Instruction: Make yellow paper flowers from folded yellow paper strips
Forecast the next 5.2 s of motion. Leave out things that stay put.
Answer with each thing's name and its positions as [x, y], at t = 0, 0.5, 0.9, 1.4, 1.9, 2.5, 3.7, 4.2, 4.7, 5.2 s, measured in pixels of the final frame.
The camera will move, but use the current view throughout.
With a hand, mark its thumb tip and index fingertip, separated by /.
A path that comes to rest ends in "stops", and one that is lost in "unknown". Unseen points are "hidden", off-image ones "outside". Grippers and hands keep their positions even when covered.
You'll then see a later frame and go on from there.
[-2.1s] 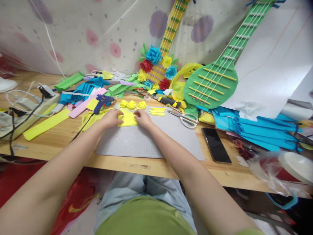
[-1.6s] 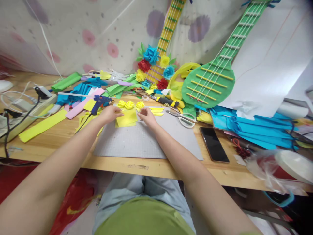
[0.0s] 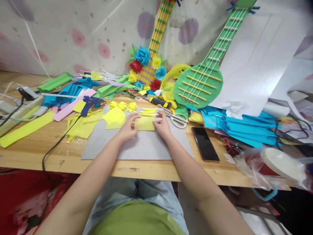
left hand: [136, 129]/[141, 118] [134, 129]/[142, 124] [139, 125]/[139, 124] [139, 126]/[139, 126] [139, 123]/[137, 117] [139, 123]/[136, 117] [143, 124]/[140, 123] [143, 125]/[140, 123] [137, 125]/[141, 121] [140, 125]/[139, 119]
right hand: [154, 122]/[157, 114] [155, 122]/[156, 116] [157, 130]/[149, 121] [154, 128]/[151, 123] [152, 124]/[153, 119] [151, 123]/[153, 119] [148, 123]/[152, 118] [160, 124]/[157, 116] [149, 125]/[149, 119] [149, 126]/[149, 118]

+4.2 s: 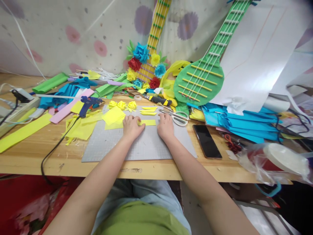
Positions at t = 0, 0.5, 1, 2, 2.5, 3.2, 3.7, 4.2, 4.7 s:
left hand: [144, 124]/[141, 122] [138, 124]/[141, 120] [141, 124]/[140, 119] [140, 119]/[141, 123] [141, 122]/[141, 122] [139, 121]/[140, 120] [136, 124]/[138, 120] [139, 127]/[140, 127] [138, 127]/[140, 126]
right hand: [161, 122]/[158, 115] [150, 124]/[149, 118] [150, 125]/[149, 117] [152, 124]/[148, 121] [151, 124]/[146, 119] [147, 124]/[142, 119] [146, 126]/[144, 126] stops

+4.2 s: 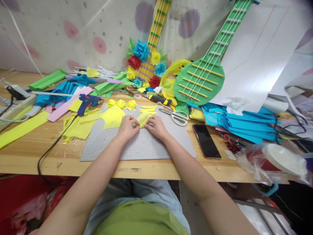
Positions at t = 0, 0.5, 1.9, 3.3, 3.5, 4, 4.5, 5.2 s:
left hand: [138, 126]/[139, 126] [138, 126]/[139, 126] [140, 125]/[139, 124] [132, 126]/[138, 125] [136, 126]/[139, 126] [144, 129]/[143, 129] [144, 126]/[143, 124] [143, 126]/[141, 126]
right hand: [145, 125]/[145, 125] [145, 124]/[145, 125] [145, 124]/[146, 126] [151, 124]/[147, 124] [150, 125]/[146, 128] [151, 126]/[146, 126] [147, 126]/[147, 128] [146, 127]/[147, 128]

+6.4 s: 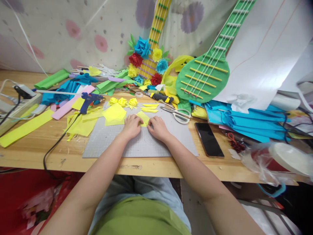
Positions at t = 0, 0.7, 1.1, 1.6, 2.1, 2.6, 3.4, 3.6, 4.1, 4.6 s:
left hand: [138, 125]/[142, 124] [137, 124]/[141, 119] [143, 123]/[144, 122] [140, 123]/[141, 122] [137, 125]/[142, 123] [141, 126]/[142, 126] [143, 123]/[141, 124] stops
right hand: [148, 126]/[149, 125] [149, 126]/[148, 122] [150, 124]/[146, 119] [151, 122]/[147, 117] [152, 124]/[146, 120] [147, 126]/[146, 125] [148, 124]/[150, 125] [149, 123]/[150, 125] [149, 124]/[150, 125] [152, 125]/[151, 121]

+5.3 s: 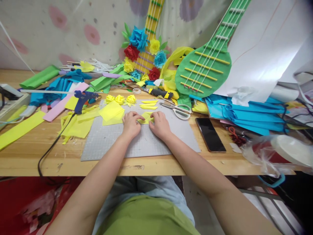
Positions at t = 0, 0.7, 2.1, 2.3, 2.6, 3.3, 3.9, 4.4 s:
left hand: [136, 123]/[143, 120] [143, 122]/[144, 122] [145, 120]/[143, 114] stops
right hand: [151, 122]/[150, 118] [157, 119]/[155, 112] [150, 120]/[150, 121] [149, 119]/[150, 120] [149, 119]/[150, 120] [155, 115]/[152, 118] [150, 118]/[151, 119] [150, 118]/[151, 120]

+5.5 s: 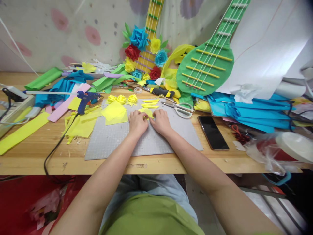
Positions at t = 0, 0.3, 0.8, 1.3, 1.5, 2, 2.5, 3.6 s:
left hand: [144, 119]/[147, 118] [143, 119]/[148, 118] [131, 118]/[137, 112] [138, 116]/[141, 114] [138, 117]/[141, 114] [142, 118]/[142, 118] stops

